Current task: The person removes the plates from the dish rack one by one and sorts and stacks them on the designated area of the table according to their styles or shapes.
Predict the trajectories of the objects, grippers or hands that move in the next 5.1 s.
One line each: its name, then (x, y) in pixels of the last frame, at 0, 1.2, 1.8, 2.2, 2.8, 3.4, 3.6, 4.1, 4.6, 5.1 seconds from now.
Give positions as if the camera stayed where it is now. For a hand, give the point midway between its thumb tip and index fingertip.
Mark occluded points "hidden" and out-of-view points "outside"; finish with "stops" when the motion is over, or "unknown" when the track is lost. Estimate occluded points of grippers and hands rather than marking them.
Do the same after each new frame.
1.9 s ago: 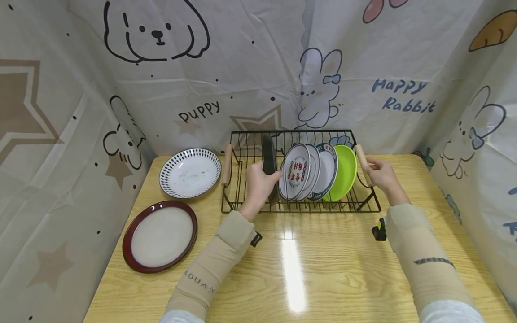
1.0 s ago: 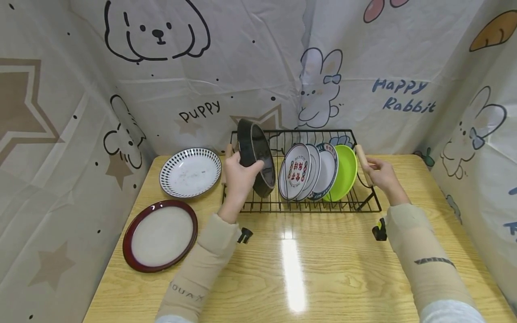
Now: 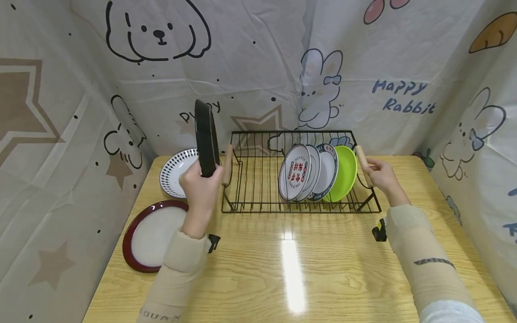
white plate with dark red rim: (207, 140) (170, 198) (157, 224) (156, 230) (156, 233) stops
left hand: (210, 169) (176, 215) (166, 235) (164, 244) (165, 247) (168, 246) (169, 247) (170, 251) (168, 253) (166, 257)

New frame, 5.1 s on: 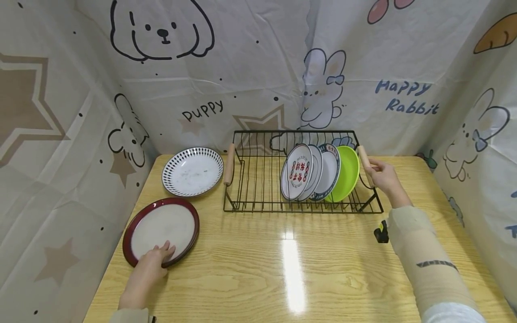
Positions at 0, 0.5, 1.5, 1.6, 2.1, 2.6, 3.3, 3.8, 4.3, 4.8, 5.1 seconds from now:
left hand: (168, 255) (168, 255) (177, 195) (180, 182) (213, 159) (226, 162) stops
right hand: (358, 162) (358, 162) (358, 162) (358, 162) (358, 162) (358, 162) (359, 162) (359, 161) (359, 146) (344, 157) (348, 162)

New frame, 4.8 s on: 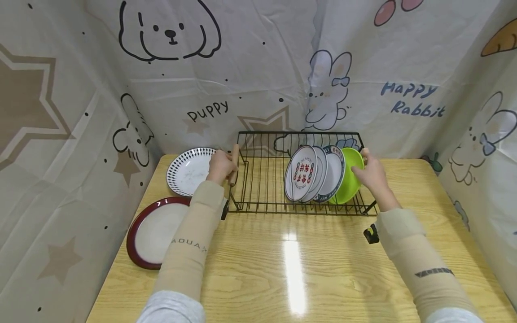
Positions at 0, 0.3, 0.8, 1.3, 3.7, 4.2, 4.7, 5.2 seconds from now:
lime green plate: (347, 176) (347, 176) (347, 176) (347, 175) hidden hidden hidden (399, 191)

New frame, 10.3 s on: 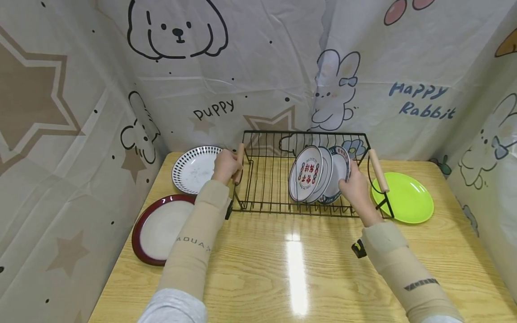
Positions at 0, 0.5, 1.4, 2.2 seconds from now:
white plate with lettered blue rim: (334, 175) (337, 172) (366, 157) (420, 175)
right hand: (337, 169) (340, 165) (374, 154) (436, 171)

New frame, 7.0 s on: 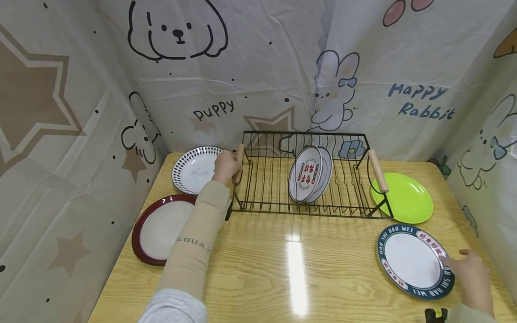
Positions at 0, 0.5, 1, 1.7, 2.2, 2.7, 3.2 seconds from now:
right hand: (437, 252) (438, 184) (376, 156) (326, 162) (319, 168) stops

